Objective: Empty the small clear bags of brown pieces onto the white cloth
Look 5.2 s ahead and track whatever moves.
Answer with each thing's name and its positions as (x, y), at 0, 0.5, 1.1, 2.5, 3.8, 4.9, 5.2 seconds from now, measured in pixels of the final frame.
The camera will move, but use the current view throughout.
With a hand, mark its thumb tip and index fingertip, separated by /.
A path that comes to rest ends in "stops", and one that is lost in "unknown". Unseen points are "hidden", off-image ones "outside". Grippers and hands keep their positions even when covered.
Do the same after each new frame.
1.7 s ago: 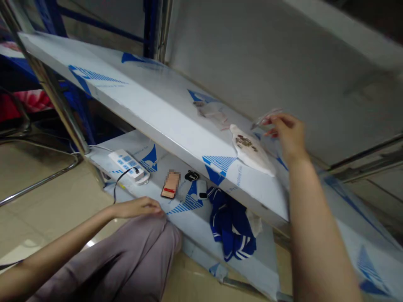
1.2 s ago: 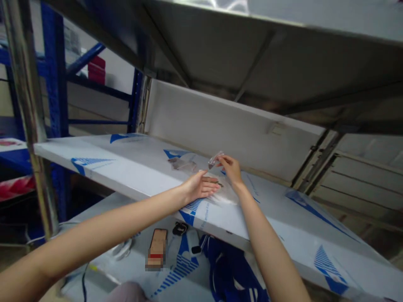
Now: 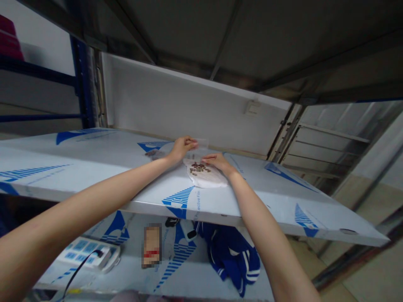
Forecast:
small clear zip bag: (198, 149) (204, 148) (207, 146) (204, 148) hidden hidden hidden
left hand: (197, 144)/(197, 142) (198, 157)/(197, 160) (199, 157)/(200, 159) (201, 155)/(201, 143) unknown

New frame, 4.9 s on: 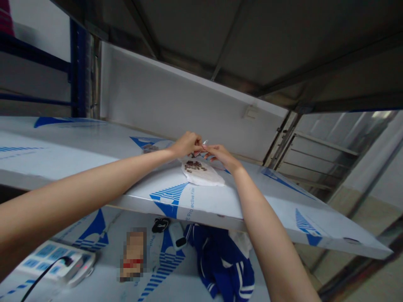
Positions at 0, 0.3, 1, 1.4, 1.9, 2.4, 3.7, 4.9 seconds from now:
small clear zip bag: (201, 149) (199, 151) (202, 155) (207, 143) (197, 142) (201, 146) (204, 144) (217, 159)
left hand: (206, 148)/(198, 152) (205, 153)/(198, 155) (199, 148)/(196, 153) (201, 140)/(196, 158) (195, 141)/(194, 144) (196, 142)/(192, 147) (199, 156)/(195, 158) (177, 150)/(165, 150)
right hand: (201, 146)/(198, 153) (201, 149)/(199, 157) (204, 153)/(200, 158) (209, 141)/(204, 139) (206, 148)/(201, 150) (203, 157)/(202, 162) (203, 156)/(203, 158) (221, 155)/(222, 159)

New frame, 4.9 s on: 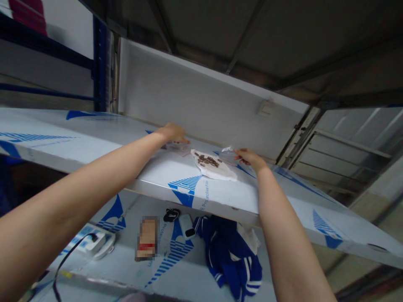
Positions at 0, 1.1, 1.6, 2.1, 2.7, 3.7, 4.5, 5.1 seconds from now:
small clear zip bag: hidden hidden hidden (179, 147) (206, 146) (215, 143) (211, 152) (216, 150)
left hand: (190, 144)/(178, 144) (180, 146)/(184, 142) unknown
right hand: (234, 151)/(234, 155) (223, 153)/(226, 152) (223, 158)/(224, 158) (227, 158)/(228, 156) (218, 142)/(213, 147) (218, 140)/(215, 142) (220, 148)/(218, 152) (217, 142)/(212, 144)

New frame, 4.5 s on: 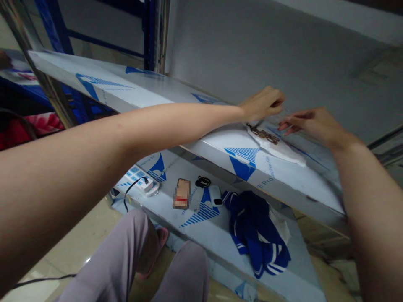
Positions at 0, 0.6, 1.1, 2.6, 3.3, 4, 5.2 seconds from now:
small clear zip bag: (269, 122) (281, 120) (287, 106) (281, 103) (274, 116) (277, 117) (302, 140)
left hand: (282, 106)/(273, 114) (284, 112)/(271, 119) (278, 102)/(280, 109) (272, 109)/(268, 101) (266, 117)/(269, 118) (265, 121)/(264, 122) (240, 120)/(230, 110)
right hand: (285, 118)/(281, 123) (285, 109)/(276, 111) (303, 95)/(293, 93) (278, 119)/(273, 123) (277, 122)/(273, 125) (276, 123)/(274, 128) (312, 133)/(307, 145)

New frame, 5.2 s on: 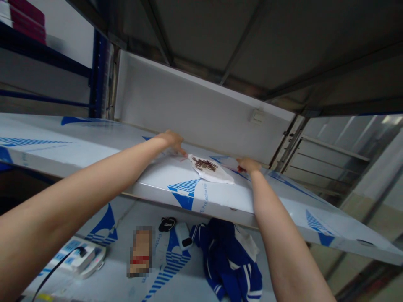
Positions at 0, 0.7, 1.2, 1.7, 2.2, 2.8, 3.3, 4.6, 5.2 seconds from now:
small clear zip bag: hidden hidden (172, 153) (165, 147) (197, 152) (208, 157) (210, 155) (207, 141) (208, 149)
left hand: (186, 158)/(177, 151) (177, 159)/(167, 154) (175, 157)/(170, 155) (170, 145)/(169, 146) (196, 149)/(194, 154) (212, 157)/(206, 159) (212, 152)/(205, 157) (214, 150)/(208, 159) (208, 153)/(208, 152)
right hand: (236, 159)/(236, 168) (231, 162)/(232, 170) (230, 163)/(230, 171) (230, 163)/(230, 170) (217, 154)/(215, 160) (208, 151)/(208, 159) (213, 154)/(212, 159) (215, 147)/(209, 146) (210, 153)/(206, 153)

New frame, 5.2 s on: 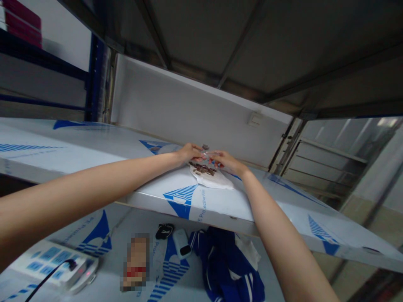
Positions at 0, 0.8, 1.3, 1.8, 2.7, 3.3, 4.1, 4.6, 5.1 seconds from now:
small clear zip bag: (206, 153) (205, 156) (210, 152) (211, 151) (214, 150) (210, 151) (211, 151) (212, 150) (230, 165)
left hand: (206, 157)/(207, 155) (201, 159)/(203, 151) (199, 159)/(204, 148) (201, 158)/(206, 146) (202, 157)/(206, 146) (202, 160)/(203, 162) (205, 159)/(202, 161) (209, 157)/(207, 159) (183, 152)/(172, 151)
right hand: (208, 157)/(204, 157) (211, 163)/(208, 162) (210, 164)/(207, 162) (211, 163)/(208, 161) (211, 164)/(209, 163) (209, 163)/(208, 165) (208, 161)/(207, 163) (208, 158)/(208, 161) (233, 160)/(232, 168)

